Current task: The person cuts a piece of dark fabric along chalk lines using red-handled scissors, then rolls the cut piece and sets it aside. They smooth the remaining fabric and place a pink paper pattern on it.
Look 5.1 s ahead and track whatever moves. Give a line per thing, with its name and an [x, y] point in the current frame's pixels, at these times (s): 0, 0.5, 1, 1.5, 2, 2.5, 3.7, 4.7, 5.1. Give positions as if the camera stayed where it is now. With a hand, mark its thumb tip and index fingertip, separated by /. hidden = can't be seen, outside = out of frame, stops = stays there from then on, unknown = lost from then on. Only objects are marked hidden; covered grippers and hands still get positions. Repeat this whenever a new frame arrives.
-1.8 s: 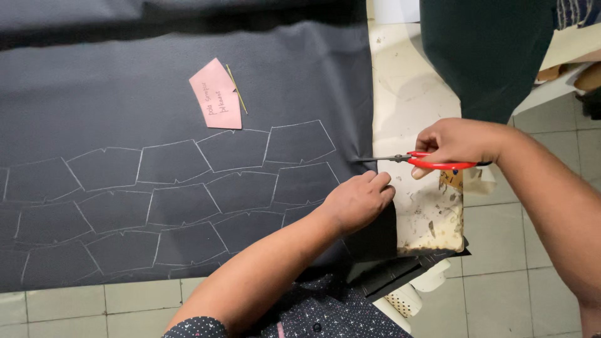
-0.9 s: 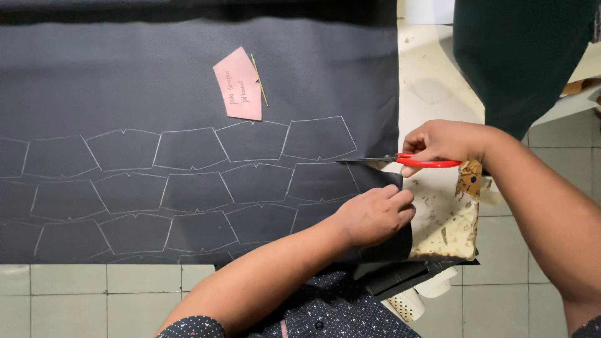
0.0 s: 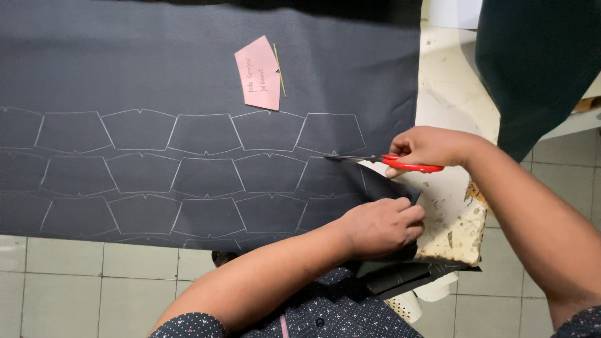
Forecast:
red-handled scissors: [387, 161] [368, 160] [346, 158] [325, 159] [313, 154] [289, 152] [276, 153] [243, 156] [211, 158]
long strip of dark chalk-marked fabric: [195, 201] [190, 200] [182, 202] [175, 200] [172, 203] [161, 204] [91, 202] [40, 208] [22, 212]
left hand: [409, 240]/[408, 234] [406, 252]/[406, 247] [408, 263]/[407, 256] [405, 269]/[412, 263] [410, 275]/[417, 269] [374, 235]/[392, 227] [268, 202]/[268, 197] [265, 223]/[264, 213] [269, 229]/[269, 221]
right hand: [384, 177]/[395, 167] [366, 177]/[378, 169] [345, 172]/[358, 165] [324, 174]/[337, 169] [311, 168]/[327, 162] [287, 168]/[303, 159] [277, 165]/[290, 157] [240, 166]/[259, 166] [205, 168]/[228, 166]

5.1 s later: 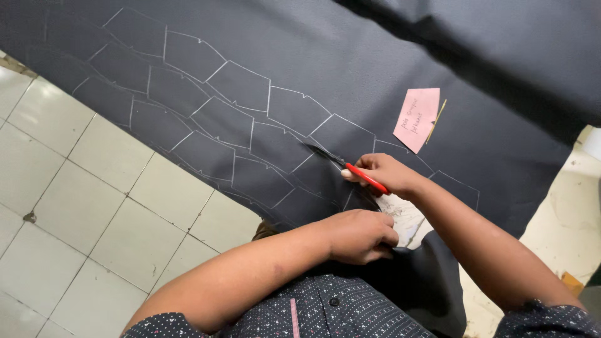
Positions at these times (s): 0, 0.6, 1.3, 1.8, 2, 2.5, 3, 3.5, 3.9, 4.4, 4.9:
red-handled scissors: [348, 167] [331, 156] [336, 153] [321, 147] [318, 142] [282, 125] [277, 126] [245, 111] [251, 107] [263, 107] [260, 118]
long strip of dark chalk-marked fabric: [195, 137] [183, 128] [193, 133] [193, 138] [196, 142] [182, 134] [201, 145] [194, 147] [228, 162] [256, 170] [232, 166]
left hand: [387, 258]/[388, 250] [380, 261]/[391, 246] [303, 167]/[310, 155] [299, 172]/[297, 171] [296, 177]/[292, 177] [270, 176]/[259, 161] [252, 154]/[244, 159] [253, 160]/[240, 170] [205, 128]/[190, 112] [241, 137]/[249, 122] [212, 136]/[213, 134]
right hand: [344, 174]/[354, 179] [326, 164]/[341, 170] [333, 163]/[348, 166] [316, 154]/[329, 158] [313, 149]/[327, 152] [277, 133]/[292, 136] [271, 133]/[290, 138] [236, 116]/[258, 125] [246, 116]/[273, 126] [254, 118]/[283, 124] [255, 126]/[271, 135]

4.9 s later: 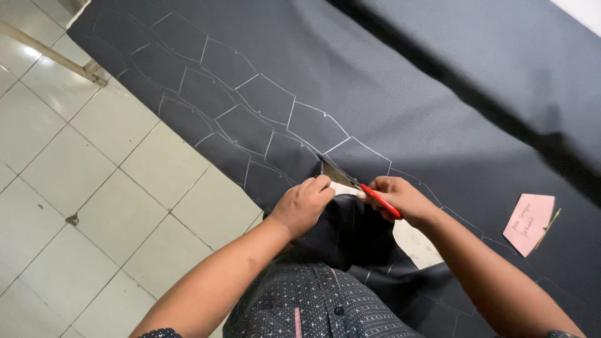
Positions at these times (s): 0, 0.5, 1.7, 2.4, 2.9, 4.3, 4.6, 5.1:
red-handled scissors: [362, 186] [347, 176] [301, 132] [270, 120] [257, 114] [249, 105] [245, 103] [236, 87]
long strip of dark chalk-marked fabric: [338, 225] [341, 227] [329, 230] [315, 233] [297, 221] [259, 167] [257, 167] [247, 165]
left hand: [326, 199]/[328, 197] [326, 201]/[324, 200] [304, 213]/[308, 208] [278, 228]/[282, 219] [230, 195]/[233, 184] [234, 128]/[235, 124] [232, 130]/[232, 124] [217, 132]/[217, 127]
right hand: [360, 194]/[367, 199] [344, 184]/[352, 190] [300, 138]/[315, 147] [266, 124]/[279, 134] [255, 121]/[269, 131] [250, 112]/[261, 125] [247, 111]/[259, 125] [238, 93]/[251, 108]

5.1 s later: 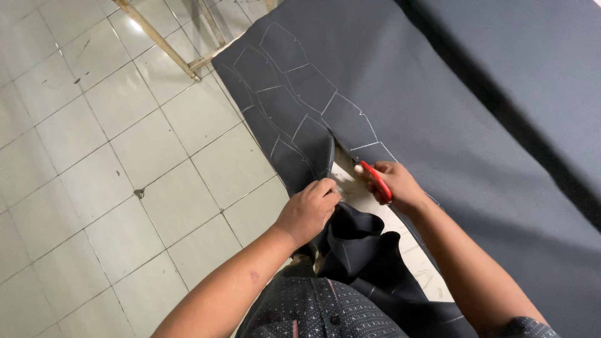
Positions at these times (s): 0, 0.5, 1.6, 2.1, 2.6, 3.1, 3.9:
red-handled scissors: [362, 164] [338, 132] [300, 103] [292, 89] [285, 76] [267, 54] [340, 75]
long strip of dark chalk-marked fabric: [355, 246] [346, 244] [330, 241] [325, 243] [316, 240] [290, 232] [298, 225]
left hand: [334, 205]/[336, 201] [323, 209]/[325, 202] [298, 224]/[301, 215] [289, 228]/[290, 219] [282, 234]/[281, 226] [266, 244]/[264, 236] [252, 201]/[246, 192]
right hand: [358, 166]/[363, 179] [333, 134]/[342, 150] [295, 100]/[305, 118] [287, 88]/[299, 106] [279, 71]/[292, 91] [260, 47]/[275, 65] [341, 120]/[352, 104]

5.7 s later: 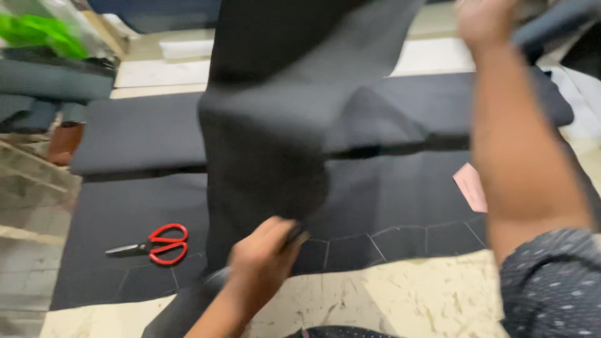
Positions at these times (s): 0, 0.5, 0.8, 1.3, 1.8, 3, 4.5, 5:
long strip of dark chalk-marked fabric: [277, 131] [311, 182] [305, 190] [300, 209] [300, 224] [308, 199] stops
left hand: [300, 245]/[291, 226] [282, 293]/[281, 265] outside/[243, 310] outside/[249, 314] outside [246, 298]/[247, 286] [236, 336]/[241, 317] [240, 328]/[239, 306]

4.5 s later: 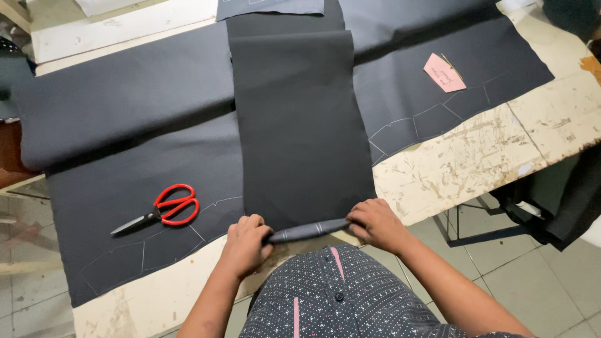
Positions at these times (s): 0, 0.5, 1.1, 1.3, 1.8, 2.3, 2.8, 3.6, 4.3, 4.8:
long strip of dark chalk-marked fabric: [299, 113] [299, 110] [303, 108] [306, 117] [307, 113] [306, 104] [309, 107] [314, 111] [314, 94] [314, 83]
left hand: [272, 246]/[270, 231] [274, 238]/[266, 222] [265, 229]/[259, 223] [273, 254]/[266, 249] [280, 252]/[270, 235] [273, 235]/[272, 216] [277, 230]/[270, 223] [280, 226]/[269, 210] [253, 227]/[253, 219] [260, 225]/[259, 217]
right hand: [350, 229]/[349, 218] [345, 219]/[345, 206] [355, 224]/[352, 216] [361, 250]/[359, 237] [354, 243]/[353, 225] [346, 217]/[348, 204] [361, 223]/[356, 207] [332, 229]/[329, 213] [331, 205]/[330, 188] [333, 170]/[328, 159]

